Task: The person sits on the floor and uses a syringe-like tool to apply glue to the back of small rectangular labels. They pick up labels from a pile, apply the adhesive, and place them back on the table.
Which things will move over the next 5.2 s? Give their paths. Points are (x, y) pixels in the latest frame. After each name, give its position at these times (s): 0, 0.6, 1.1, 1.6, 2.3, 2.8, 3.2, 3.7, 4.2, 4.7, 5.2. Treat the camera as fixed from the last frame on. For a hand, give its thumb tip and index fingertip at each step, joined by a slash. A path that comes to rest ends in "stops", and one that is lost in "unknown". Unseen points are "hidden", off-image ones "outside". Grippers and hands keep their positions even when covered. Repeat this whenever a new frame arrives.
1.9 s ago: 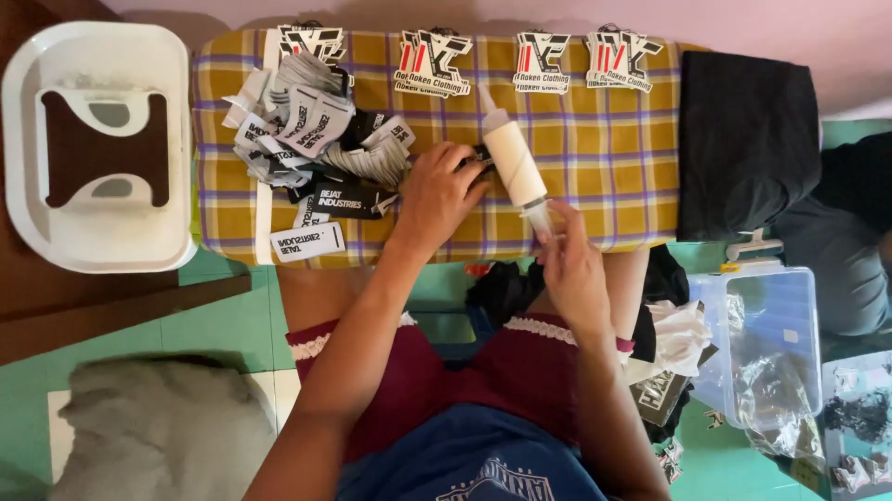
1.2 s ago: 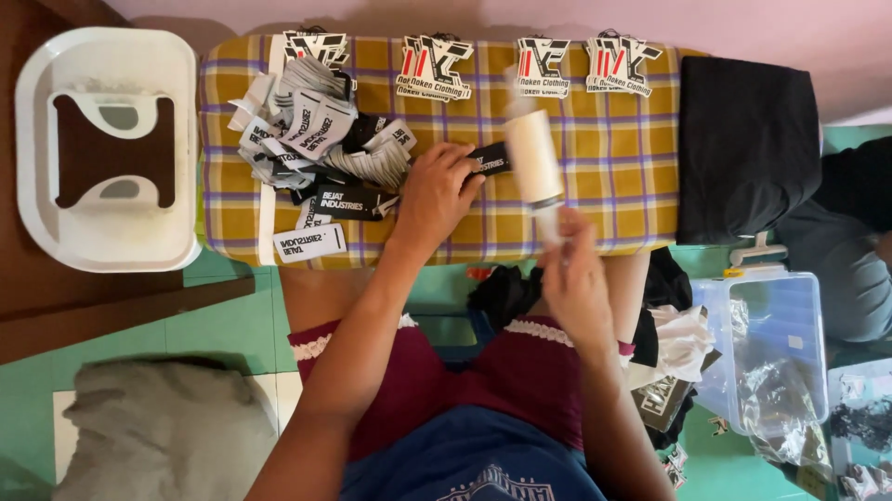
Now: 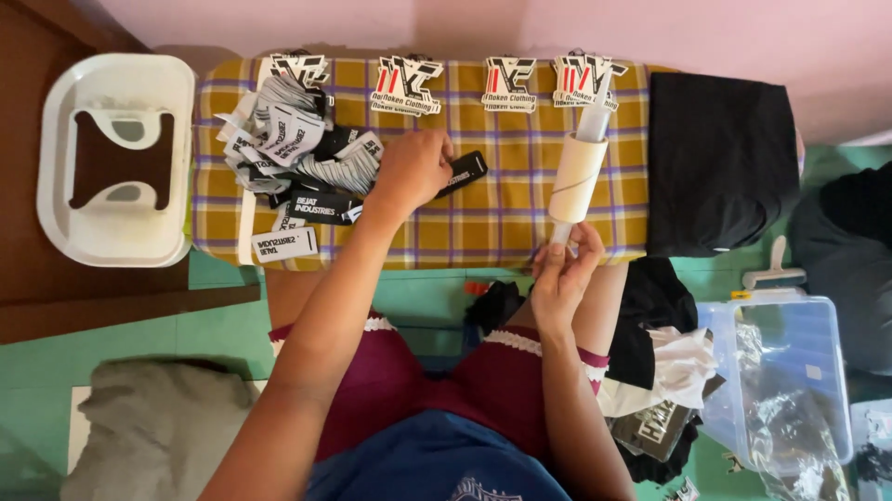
syringe with a white roll around its barrel: (576, 185) (565, 184) (572, 161) (563, 164) (568, 164) (568, 164) (568, 164) (568, 164) (568, 164) (589, 165) (522, 244)
black Bejat Industries label: (459, 173) (460, 136) stops
black Bejat Industries label: (321, 207) (321, 207) (321, 207) (323, 215) (398, 200) (456, 208) (518, 175) (421, 166) (403, 163) stops
black Bejat Industries label: hidden hidden hidden hidden hidden hidden (451, 212) (454, 216) (471, 211) (474, 214) (480, 224)
left hand: (446, 170)/(446, 164) (432, 154)/(433, 144) (281, 226)/(274, 225) (356, 228)/(325, 213) (414, 211)/(408, 212) (458, 232)/(450, 223) (456, 235)/(451, 234) (455, 235)/(450, 226) (456, 237)/(458, 226) (461, 245)/(457, 229) (458, 277)/(470, 236)
right hand: (563, 245)/(581, 222) (555, 243)/(574, 226) (599, 221)/(592, 199) (587, 216)/(592, 200) (496, 226)/(508, 203) (480, 218)/(475, 206) (536, 185)/(536, 159) (441, 167)/(431, 143) (569, 199)/(598, 165) (602, 216)/(611, 211) (530, 299)/(530, 284)

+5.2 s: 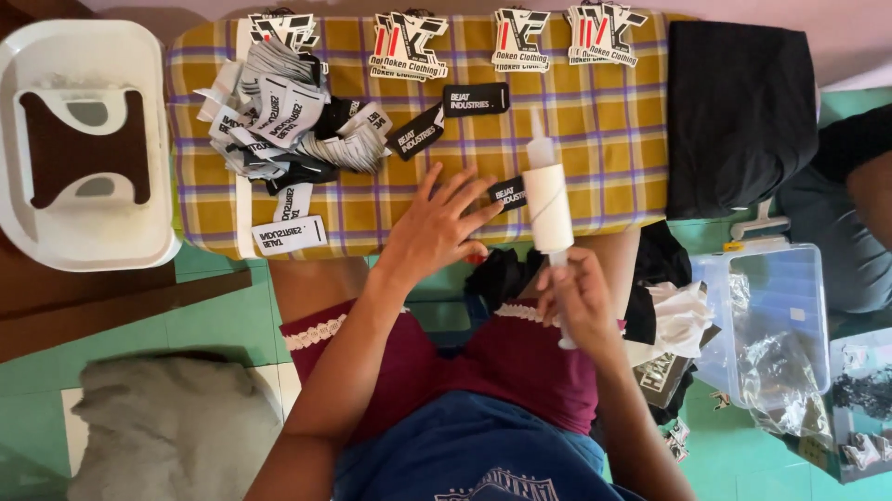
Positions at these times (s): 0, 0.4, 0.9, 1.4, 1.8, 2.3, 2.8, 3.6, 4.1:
syringe with a white roll around its barrel: (549, 213) (531, 200) (620, 189) (534, 212) (595, 203) (540, 220) (575, 215) (524, 194) (565, 188)
right hand: (561, 270)/(559, 254) (542, 257)/(539, 243) (603, 247)/(606, 234) (544, 273)/(544, 257) (583, 264)/(589, 248) (545, 278)/(547, 261) (576, 274)/(581, 257) (523, 253)/(529, 238) (559, 247)/(567, 233)

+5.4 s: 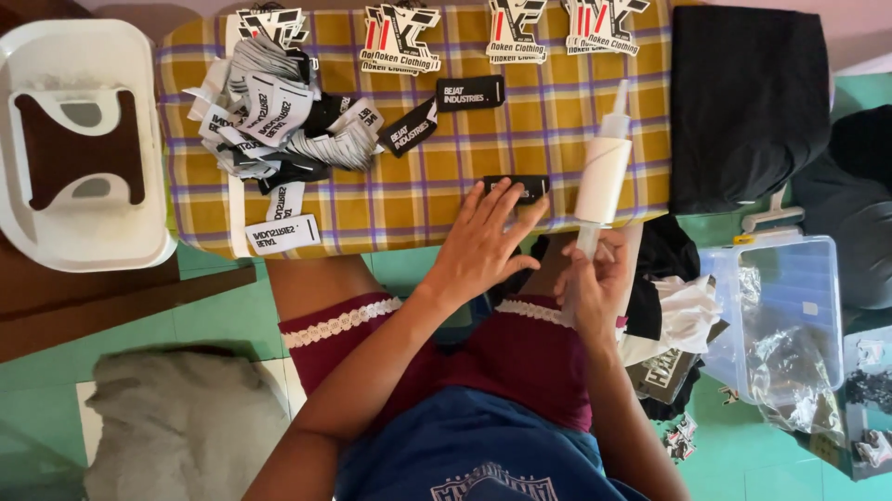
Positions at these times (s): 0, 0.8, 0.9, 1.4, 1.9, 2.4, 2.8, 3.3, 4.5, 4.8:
syringe with a white roll around its barrel: (601, 186) (531, 171) (539, 174) (562, 174) (605, 178) (528, 191) (551, 187) (591, 180) (574, 198) (618, 189)
left hand: (543, 266)/(548, 201) (494, 237)/(500, 194) (498, 229)/(502, 191) (490, 236)/(506, 200) (497, 246)/(515, 208) (494, 231)/(493, 210) stops
right hand: (579, 250)/(593, 234) (524, 240)/(527, 228) (531, 241)/(535, 231) (553, 242)/(559, 233) (574, 249)/(586, 239) (526, 256)/(531, 247) (547, 251)/(553, 242) (599, 251)/(588, 239) (578, 261)/(577, 244) (596, 254)/(614, 239)

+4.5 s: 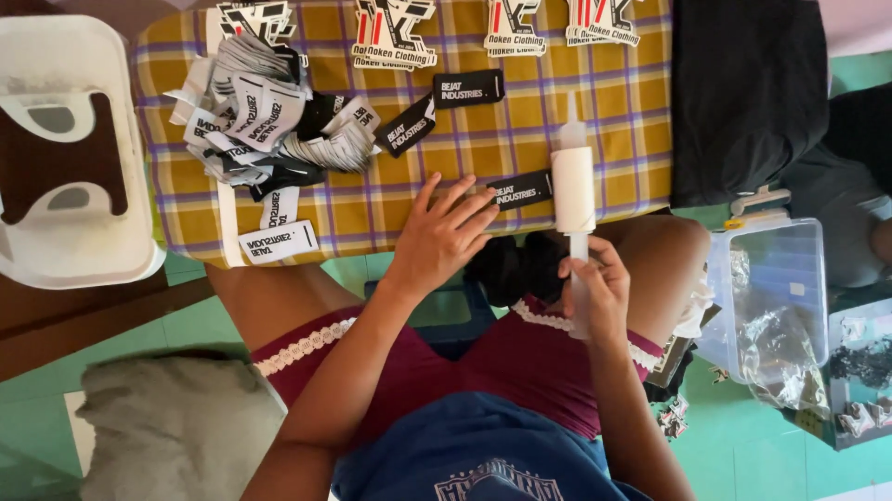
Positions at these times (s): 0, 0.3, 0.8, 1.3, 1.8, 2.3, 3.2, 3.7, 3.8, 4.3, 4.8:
syringe with a white roll around its barrel: (574, 196) (621, 188) (559, 193) (606, 188) (523, 200) (576, 194) (570, 197) (518, 204) (519, 203) (593, 189) (525, 203)
black Bejat Industries label: (520, 191) (521, 190) (520, 193) (525, 191) (551, 185) (523, 190) (522, 191) (543, 186) (541, 185) (515, 193) (498, 202)
right hand: (580, 261)/(579, 243) (599, 254)/(617, 238) (559, 268)/(570, 246) (594, 262)/(604, 245) (529, 270)/(535, 249) (572, 256)/(579, 239) (565, 262)/(572, 242) (520, 265)/(525, 246) (525, 267)/(533, 244) (585, 252)/(597, 232) (533, 264)/(532, 244)

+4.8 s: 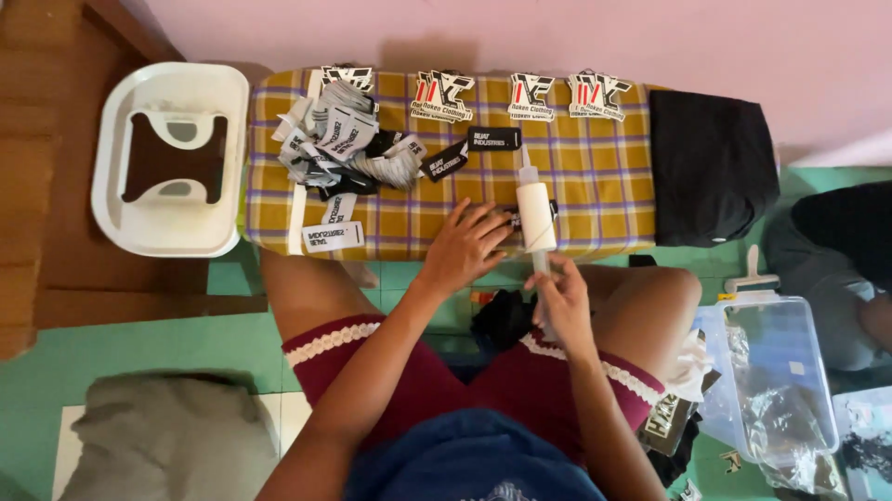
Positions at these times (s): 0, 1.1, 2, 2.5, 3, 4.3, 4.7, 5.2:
syringe with a white roll around its barrel: (537, 223) (542, 223) (541, 223) (571, 222) (543, 223) (523, 227) (508, 230) (575, 225)
black Bejat Industries label: (516, 217) (520, 219) (520, 219) (572, 210) (522, 218) hidden (507, 212) (574, 214)
left hand: (508, 250)/(506, 234) (542, 319)/(521, 278) (529, 314)/(509, 276) (528, 314)/(507, 279) (523, 318)/(505, 273) (511, 309)/(508, 281) (530, 313)/(522, 276) (525, 318)/(506, 273)
right hand: (541, 273)/(541, 258) (546, 279)/(545, 261) (545, 277)/(545, 259) (571, 274)/(567, 259) (544, 285)/(545, 260) (529, 292)/(529, 267) (518, 294)/(514, 268) (573, 285)/(573, 265)

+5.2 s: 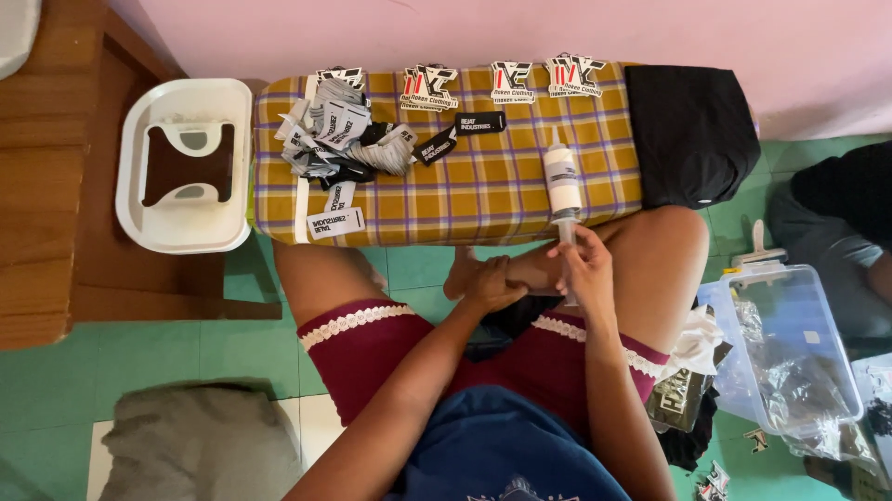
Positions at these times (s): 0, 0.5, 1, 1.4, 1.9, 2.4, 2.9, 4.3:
syringe with a white roll around its barrel: (563, 186) (528, 188) (529, 187) (548, 182) (515, 181) (513, 193) (513, 196) (569, 173)
black Bejat Industries label: (562, 175) (553, 174) (545, 174) (538, 173) (517, 167) hidden hidden (569, 161)
left hand: (529, 295)/(508, 254) (511, 282)/(510, 256) (523, 285)/(516, 264) (538, 280)/(521, 272) (494, 174)/(502, 171) (510, 192)/(507, 184) (514, 192)/(512, 186) (496, 201)/(510, 188)
right hand: (567, 244)/(566, 226) (537, 250)/(536, 228) (541, 254)/(538, 229) (556, 249)/(553, 227) (528, 244)/(530, 225) (530, 235)/(532, 218) (531, 236)/(532, 218) (576, 229)/(576, 215)

